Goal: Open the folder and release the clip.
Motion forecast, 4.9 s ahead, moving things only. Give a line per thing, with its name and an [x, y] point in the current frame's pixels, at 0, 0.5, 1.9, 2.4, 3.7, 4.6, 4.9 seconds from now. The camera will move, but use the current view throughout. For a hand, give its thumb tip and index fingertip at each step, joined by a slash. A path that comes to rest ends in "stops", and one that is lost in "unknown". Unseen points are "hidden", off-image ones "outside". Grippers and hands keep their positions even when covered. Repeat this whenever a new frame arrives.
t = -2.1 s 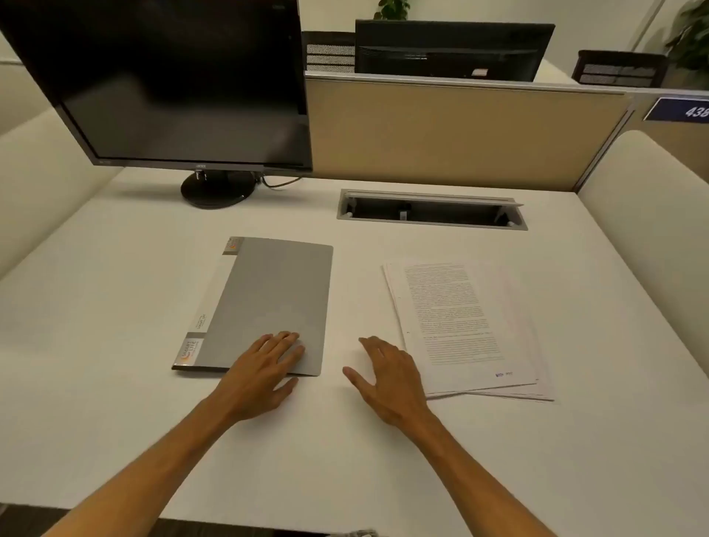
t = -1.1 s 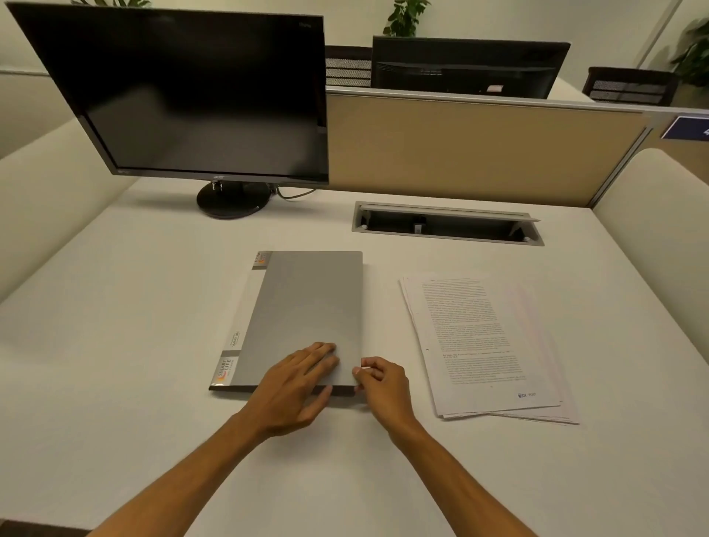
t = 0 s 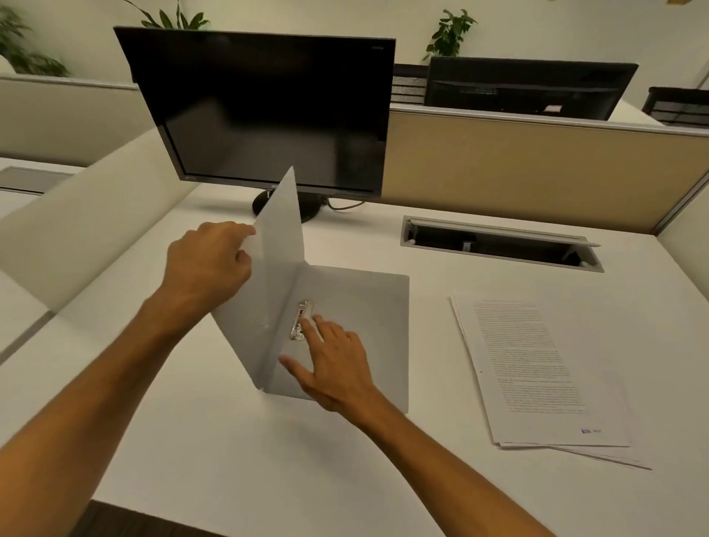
gray clip folder: [294, 323] [284, 323] [315, 336] [317, 336] [315, 335] [322, 337] [322, 337]
left hand: [243, 247]/[249, 222] [198, 297]/[187, 256] [313, 361]/[304, 334] [311, 362]/[301, 337] [309, 364]/[297, 364] [327, 359]/[317, 349] [409, 357]/[397, 340]
right hand: [280, 353]/[301, 316] [318, 391]/[332, 353] [321, 372]/[331, 338] [325, 366]/[332, 350] [347, 293]/[338, 294] [382, 320]/[388, 297] [450, 335]/[455, 310]

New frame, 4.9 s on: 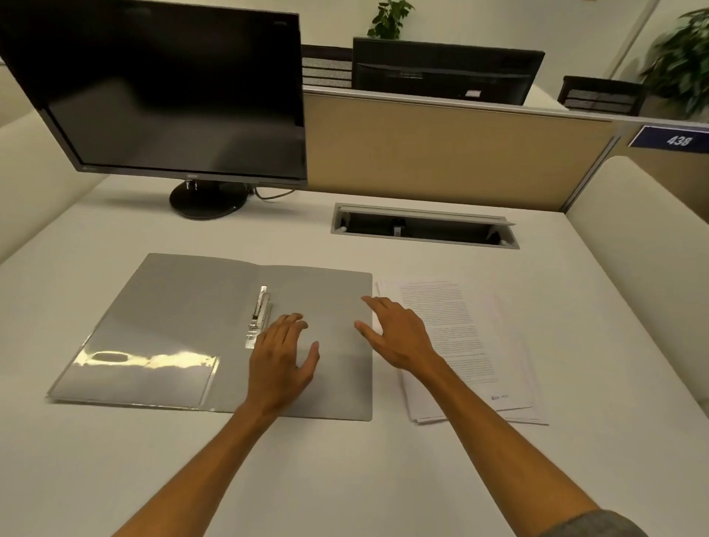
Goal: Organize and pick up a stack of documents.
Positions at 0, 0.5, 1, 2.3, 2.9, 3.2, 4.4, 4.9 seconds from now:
stack of printed documents: [454, 347] [454, 347] [452, 348] [458, 345] [463, 322] [480, 281] [492, 269] [476, 271]
left hand: [317, 346]/[307, 330] [396, 351]/[374, 326] [432, 359]/[391, 326] [441, 362]/[409, 326] [437, 323]/[401, 306] [443, 274]/[438, 265] [459, 253]/[452, 243] [445, 266]/[425, 256]
right hand: [358, 320]/[367, 295] [455, 339]/[464, 316] [496, 351]/[520, 358] [500, 349]/[509, 350] [513, 327]/[511, 312] [538, 300]/[537, 282] [553, 284]/[554, 270] [520, 317]/[531, 294]

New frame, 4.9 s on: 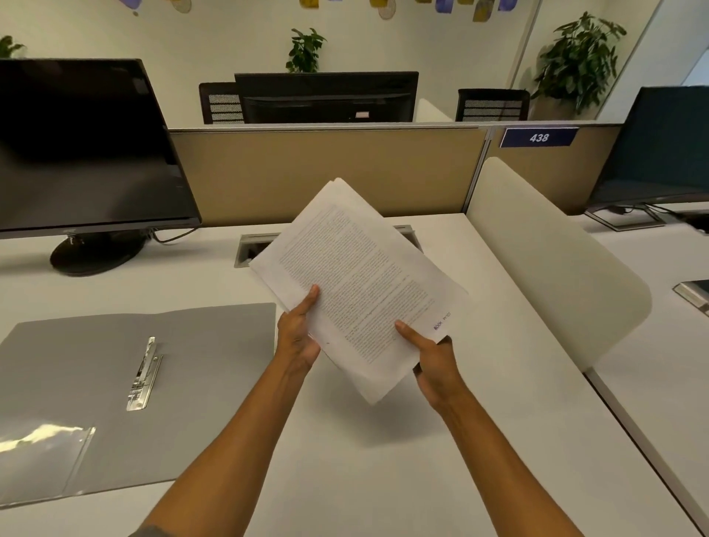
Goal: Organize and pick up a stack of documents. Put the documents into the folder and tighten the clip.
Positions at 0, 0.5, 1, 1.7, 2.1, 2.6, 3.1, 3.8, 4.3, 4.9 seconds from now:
stack of printed documents: [357, 288] [373, 293] [371, 320] [377, 314] [382, 308] [385, 279] [376, 306] [299, 358] [234, 373] [204, 377]
left hand: [324, 288]/[314, 279] [304, 301]/[301, 284] [315, 340]/[306, 323] [316, 337]/[313, 321] [313, 295]/[319, 281] [328, 259]/[298, 237] [336, 325]/[332, 310] [262, 360]/[254, 350] [151, 372]/[146, 369] [124, 390]/[118, 379]
right hand: [397, 328]/[406, 303] [428, 309]/[430, 296] [418, 350]/[420, 341] [420, 353]/[425, 337] [441, 284]/[455, 255] [422, 279]/[419, 275] [402, 332]/[404, 325] [331, 350]/[329, 339] [266, 368]/[267, 357] [235, 372]/[237, 363]

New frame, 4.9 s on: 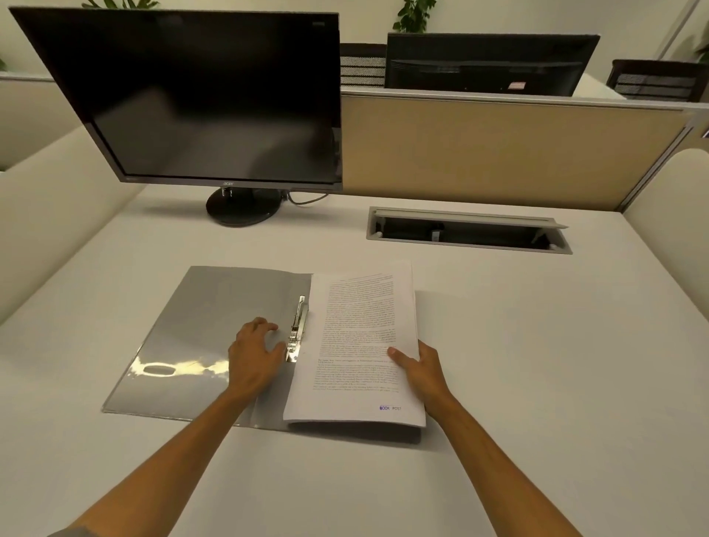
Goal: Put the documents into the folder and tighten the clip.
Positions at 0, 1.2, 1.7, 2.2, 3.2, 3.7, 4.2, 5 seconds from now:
stack of printed documents: [359, 345] [350, 350] [350, 350] [352, 350] [352, 354] stops
left hand: [284, 342]/[276, 330] [298, 306]/[299, 297] stops
right hand: [390, 347]/[389, 338] [389, 342]/[406, 338] [393, 347]/[405, 338] [393, 319]/[406, 309] [394, 298]/[410, 284] [398, 290]/[403, 282] [406, 291]/[409, 290] [402, 288]/[403, 283]

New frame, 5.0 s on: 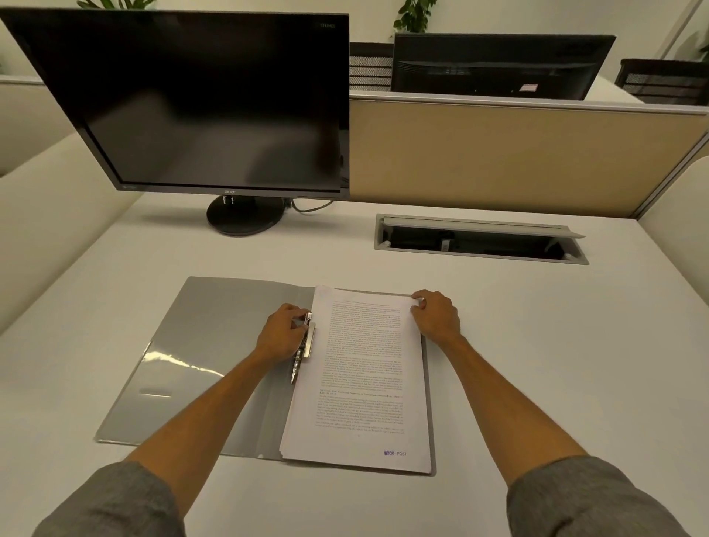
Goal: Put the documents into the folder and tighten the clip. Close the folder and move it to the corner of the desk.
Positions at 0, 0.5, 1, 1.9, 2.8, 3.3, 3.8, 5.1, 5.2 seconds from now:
gray clip folder: [282, 368] [282, 368] [282, 368] [282, 368] [282, 368] [282, 368] [282, 368] [279, 380] [294, 382]
left hand: [301, 325]/[309, 317] [303, 325]/[308, 316] [302, 325]/[306, 314] [294, 352]/[299, 344] [292, 371]/[271, 350] [292, 377]/[262, 344] [279, 373]/[259, 349] [215, 283]/[218, 255] [253, 281]/[262, 262]
right hand: [414, 303]/[415, 297] [412, 301]/[420, 293] [426, 348]/[423, 346] [416, 352]/[420, 347] [298, 397]/[297, 366] [296, 399]/[298, 373] [295, 401]/[298, 371] [279, 310]/[287, 284] [294, 307]/[304, 275]

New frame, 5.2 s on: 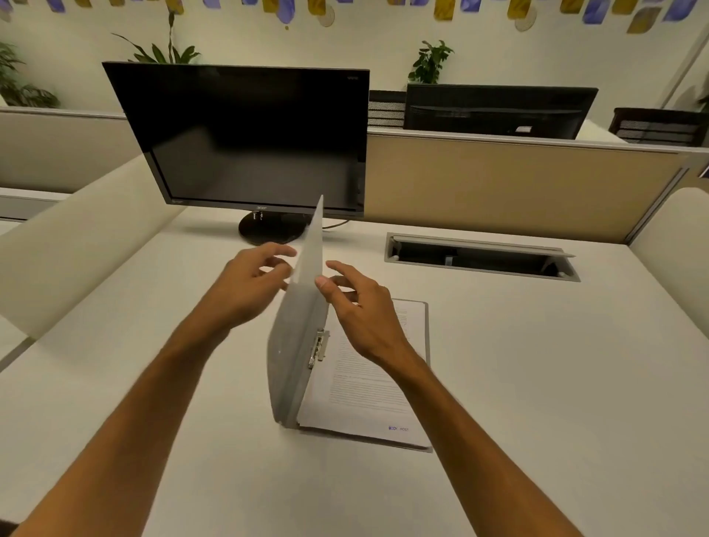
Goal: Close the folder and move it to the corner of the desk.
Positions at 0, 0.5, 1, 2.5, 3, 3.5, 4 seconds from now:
gray clip folder: [316, 343] [375, 351] [376, 362] [277, 290] [204, 283] [181, 294] [165, 290]
left hand: [291, 258]/[296, 247] [350, 328]/[343, 320] [337, 361]/[307, 364] [207, 319]/[206, 304] [150, 312]/[119, 316] [144, 323]/[114, 319] [155, 316]/[106, 309]
right hand: [321, 276]/[328, 258] [415, 353]/[422, 323] [403, 406]/[419, 373] [326, 283]/[333, 279] [246, 275]/[254, 266] [214, 293]/[225, 283] [194, 305]/[218, 273]

